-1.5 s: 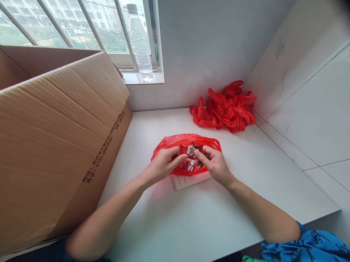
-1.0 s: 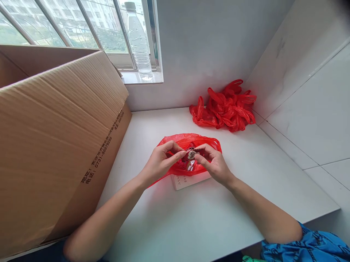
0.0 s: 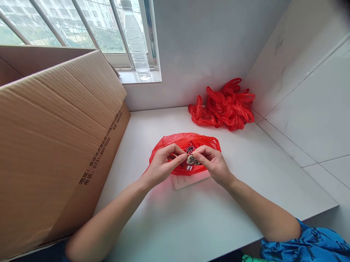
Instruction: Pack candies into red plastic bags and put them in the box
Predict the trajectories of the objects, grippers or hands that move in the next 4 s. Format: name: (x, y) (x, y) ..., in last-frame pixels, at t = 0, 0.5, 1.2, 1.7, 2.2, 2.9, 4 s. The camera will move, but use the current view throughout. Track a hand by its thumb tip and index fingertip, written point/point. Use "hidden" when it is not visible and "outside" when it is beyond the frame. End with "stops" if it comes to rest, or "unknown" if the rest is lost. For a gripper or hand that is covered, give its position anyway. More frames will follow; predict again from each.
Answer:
left hand: (188, 155)/(185, 160) (186, 151)/(187, 157) (184, 150)/(184, 153) (189, 156)/(188, 155) (178, 154)/(180, 151) (180, 150)/(180, 147) (189, 156)/(191, 150)
right hand: (195, 154)/(194, 159) (195, 153)/(194, 159) (205, 140)/(195, 151) (192, 156)/(192, 152) (196, 156)/(192, 148) (203, 150)/(199, 145) (198, 148)/(200, 158)

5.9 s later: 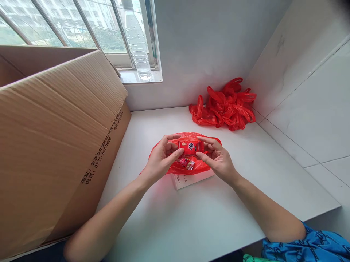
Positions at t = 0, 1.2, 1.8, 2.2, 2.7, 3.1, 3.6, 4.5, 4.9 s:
bright red candy packet: (190, 147) (192, 149) (191, 152) (190, 152) (187, 152) (188, 155) (189, 156) (190, 155) (189, 152)
left hand: (184, 150)/(182, 139) (186, 155)/(185, 154) (188, 158)/(185, 154) (187, 160)/(184, 155) (188, 156)/(186, 150) (191, 161)/(188, 154) (189, 160)/(189, 154) (189, 157)/(188, 153) (186, 152)/(184, 149)
right hand: (198, 154)/(197, 139) (201, 156)/(199, 156) (199, 153)/(198, 155) (198, 153)/(198, 156) (197, 157)/(192, 153) (198, 158)/(193, 157) (194, 159)/(191, 155) (194, 158)/(192, 154) (200, 154)/(197, 153)

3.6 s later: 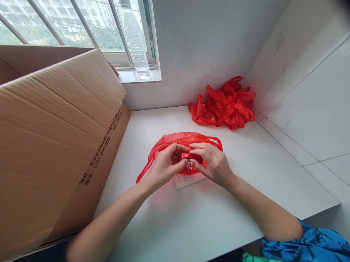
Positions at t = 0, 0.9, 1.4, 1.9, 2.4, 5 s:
bright red candy packet: (189, 156) (189, 155) (189, 151) (188, 151) (187, 156) (193, 150)
left hand: (189, 159)/(189, 153) (188, 156)/(187, 152) (185, 152)/(184, 149) (186, 152)/(184, 149) (192, 159)/(187, 150) unknown
right hand: (194, 159)/(190, 155) (194, 157)/(191, 153) (200, 153)/(196, 153) (198, 158)/(198, 155) (199, 154)/(198, 157) (203, 146)/(202, 149)

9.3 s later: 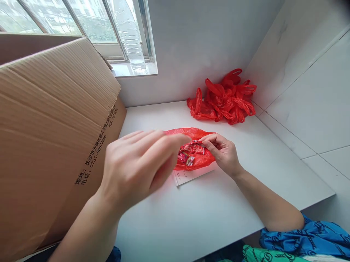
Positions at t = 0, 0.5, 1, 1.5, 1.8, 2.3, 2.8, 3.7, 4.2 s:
bright red candy packet: (194, 147) (194, 147) (190, 141) (189, 141) (190, 143) (190, 146) (191, 147) (191, 152) (192, 153)
right hand: (204, 143)/(203, 146) (204, 146)/(203, 148) (200, 152)/(202, 141) (200, 152)/(202, 141) (202, 149)/(202, 140) (202, 146)/(202, 140) (203, 145)/(201, 141) (199, 148)/(197, 150) (195, 153)/(192, 151)

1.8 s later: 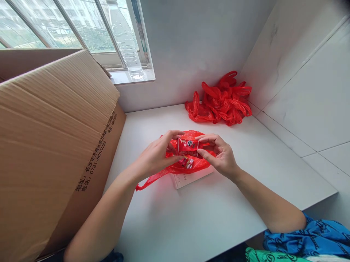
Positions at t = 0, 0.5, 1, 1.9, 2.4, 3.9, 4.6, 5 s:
bright red candy packet: (188, 146) (188, 149) (189, 150) (190, 154) (190, 156) (184, 152) hidden hidden
left hand: (182, 156)/(185, 138) (185, 158)/(187, 142) (186, 156)/(188, 144) (184, 147)/(169, 157) (188, 154)/(180, 163) (174, 165)/(177, 155) (152, 176)/(134, 183) (142, 151)/(136, 158)
right hand: (199, 152)/(200, 143) (200, 149)/(199, 143) (200, 147)/(199, 143) (197, 150)/(196, 153) (193, 155)/(191, 154) (189, 166)/(189, 159) (210, 142)/(212, 143) (231, 106)/(231, 118)

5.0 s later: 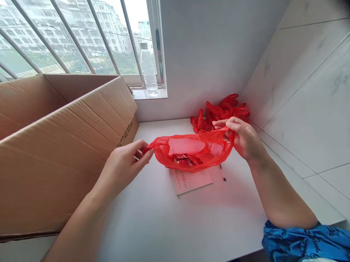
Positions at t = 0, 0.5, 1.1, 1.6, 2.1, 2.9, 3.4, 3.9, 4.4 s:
red plastic bag: (190, 152) (193, 148) (187, 159) (190, 155) (186, 162) (178, 149) (184, 155) (184, 157) (184, 159)
left hand: (155, 152)/(149, 158) (170, 113)/(171, 101) (189, 144)/(193, 144) (189, 141)/(191, 136) (181, 133)/(189, 137) (160, 127)/(160, 126) (181, 153)/(179, 140) (180, 150)/(181, 142) (180, 152)/(181, 146)
right hand: (227, 123)/(227, 133) (212, 121)/(216, 92) (178, 138)/(180, 146) (199, 120)/(187, 125) (188, 142)/(187, 141) (205, 164)/(223, 171) (187, 162)/(185, 136) (183, 152)/(182, 141) (181, 154)/(181, 145)

